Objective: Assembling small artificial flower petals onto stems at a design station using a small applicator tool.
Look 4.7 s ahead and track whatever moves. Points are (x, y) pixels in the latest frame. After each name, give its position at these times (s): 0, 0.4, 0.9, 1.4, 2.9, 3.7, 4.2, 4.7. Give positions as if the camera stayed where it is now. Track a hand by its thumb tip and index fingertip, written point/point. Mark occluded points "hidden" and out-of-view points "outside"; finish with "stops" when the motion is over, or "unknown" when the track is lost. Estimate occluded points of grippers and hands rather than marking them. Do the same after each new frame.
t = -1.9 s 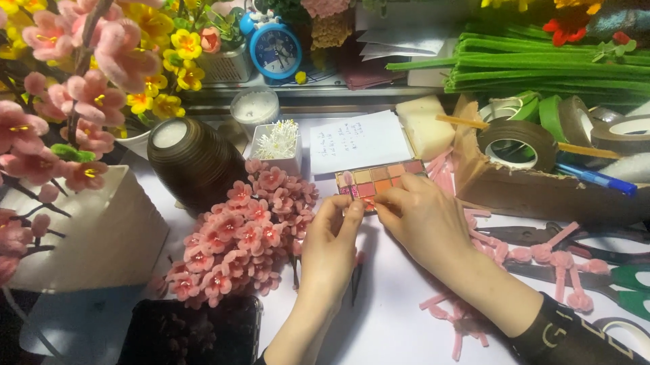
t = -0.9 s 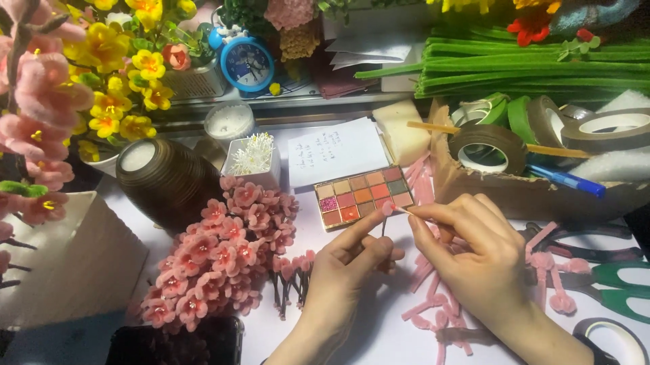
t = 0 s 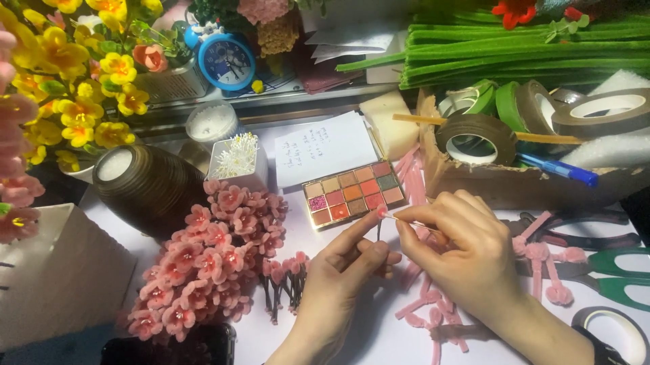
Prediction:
pink-tipped cotton swab: (396, 218) (396, 215) (392, 201) (346, 212) (354, 219) (334, 208) (392, 199) (402, 203)
pink bud on brown stem: (380, 220) (381, 217) (370, 216) (334, 219) (307, 199) (302, 204) (354, 212) (372, 214)
left hand: (383, 245)/(379, 214) (384, 244)/(380, 213) (373, 240)/(370, 207) (334, 229)/(336, 208) (313, 218)/(311, 196) (305, 215)/(304, 201) (351, 233)/(357, 203) (369, 239)/(365, 207)
right hand: (402, 217)/(402, 225) (405, 216)/(404, 223) (396, 207)/(392, 199) (360, 212)/(360, 210) (364, 228)/(361, 222) (340, 210)/(342, 206) (392, 205)/(391, 197) (401, 206)/(394, 198)

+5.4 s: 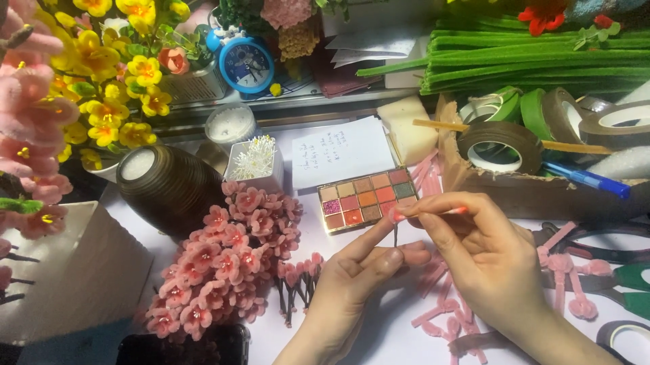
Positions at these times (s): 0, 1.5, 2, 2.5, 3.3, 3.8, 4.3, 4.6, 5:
pink-tipped cotton swab: (432, 212) (432, 213) (432, 212) (434, 211) (411, 256) (397, 236) (410, 237) stops
pink bud on brown stem: (396, 223) (404, 233) (403, 234) (340, 238) (349, 290) stops
left hand: (398, 253)/(396, 216) (408, 261)/(406, 224) (408, 264)/(408, 225) (335, 260)/(337, 256) (269, 322)/(327, 296) (304, 327)/(302, 290) (320, 295)/(325, 214) (395, 263)/(377, 191) (484, 329)/(477, 316)
right hand: (428, 221)/(425, 208) (430, 222)/(425, 214) (430, 221)/(427, 211) (430, 214)/(430, 204) (409, 272)/(405, 264) (420, 242)/(393, 231) (542, 291)/(484, 214) outside/(413, 311) (558, 341)/(531, 313)

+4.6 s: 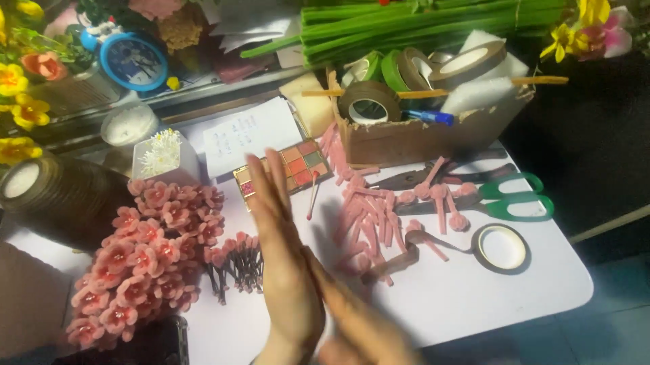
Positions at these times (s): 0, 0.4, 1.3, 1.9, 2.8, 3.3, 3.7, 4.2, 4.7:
left hand: (260, 206)/(253, 154) (373, 254)/(370, 247) (476, 277)/(450, 279) (298, 214)/(292, 186) (400, 311)/(393, 313) (381, 294)/(381, 289) (350, 229)/(349, 232) (346, 212)/(339, 216) (337, 198)/(342, 203)
right hand: (342, 329)/(309, 252) (432, 250)/(408, 234) (465, 240)/(470, 242) (456, 240)/(460, 246) (467, 269)/(465, 261) (416, 314)/(393, 244) (388, 246)/(384, 244) (372, 205)/(360, 200) (360, 206)/(358, 193)

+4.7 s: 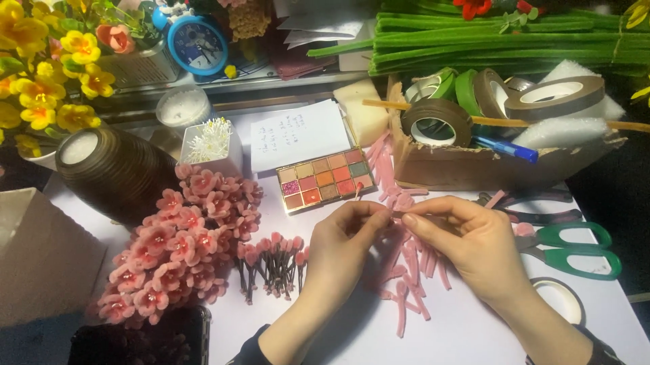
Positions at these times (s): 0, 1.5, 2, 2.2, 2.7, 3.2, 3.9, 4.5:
pink pipe-cleaner bud with stem: hidden (406, 228) (415, 218) (413, 222) (408, 230) (413, 221) (420, 233) (408, 230)
left hand: (386, 213)/(388, 219) (399, 234)/(397, 214) (404, 227)/(400, 222) (407, 235)/(400, 228) (403, 238)/(412, 232) (403, 227)/(399, 223) (412, 242)/(413, 241) (410, 245)/(398, 235)
right hand: (409, 226)/(408, 212) (411, 237)/(401, 205) (421, 228)/(415, 218) (418, 232)/(414, 223) (420, 238)/(415, 231) (416, 225)/(409, 220) (425, 236)/(419, 237) (418, 237)/(422, 231)

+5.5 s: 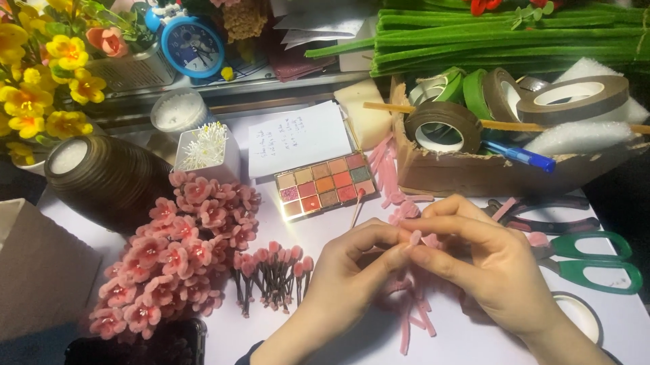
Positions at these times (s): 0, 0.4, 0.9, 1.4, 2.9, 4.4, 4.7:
pink pipe-cleaner bud with stem: (415, 239) (412, 237) (411, 231) (406, 228) (410, 236) (440, 257) (438, 259)
left hand: (409, 249)/(414, 248) (409, 249)/(415, 247) (405, 238)/(413, 237) (404, 236)/(410, 231) (412, 253)/(402, 239) (426, 293)/(408, 258) (419, 289)/(421, 274)
right hand: (418, 254)/(405, 228) (420, 251)/(413, 230) (413, 253)/(408, 225) (418, 248)/(408, 234) (420, 249)/(416, 242) (438, 272)/(440, 270) (431, 272)/(432, 268)

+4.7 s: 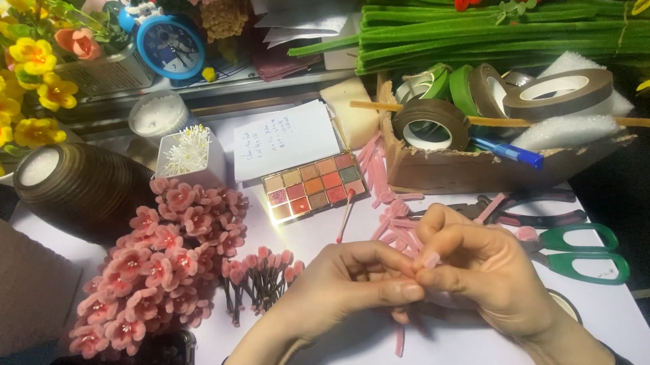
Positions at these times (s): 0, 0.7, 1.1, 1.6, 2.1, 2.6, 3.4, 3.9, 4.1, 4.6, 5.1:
pink pipe-cleaner bud with stem: (431, 262) (442, 262) (436, 249) (442, 248) (447, 249) (442, 242) (444, 235) (435, 228) (405, 206) stops
left hand: (413, 294)/(414, 278) (424, 297)/(420, 291) (417, 283)/(416, 278) (413, 277)/(413, 282) (420, 291)/(420, 290) (415, 280)/(416, 278) (419, 283)/(421, 276) (413, 269)/(412, 274) (393, 243)/(394, 248) (391, 247)/(392, 245) (398, 250)/(405, 256)
right hand: (424, 275)/(425, 271) (427, 279)/(447, 274) (419, 263)/(439, 262) (421, 267)/(409, 263) (418, 265)/(432, 277) (411, 261)/(438, 273) (414, 257)/(436, 269) (413, 253)/(419, 250) (404, 255)/(396, 233) (407, 249)/(405, 241) (422, 260)/(414, 247)

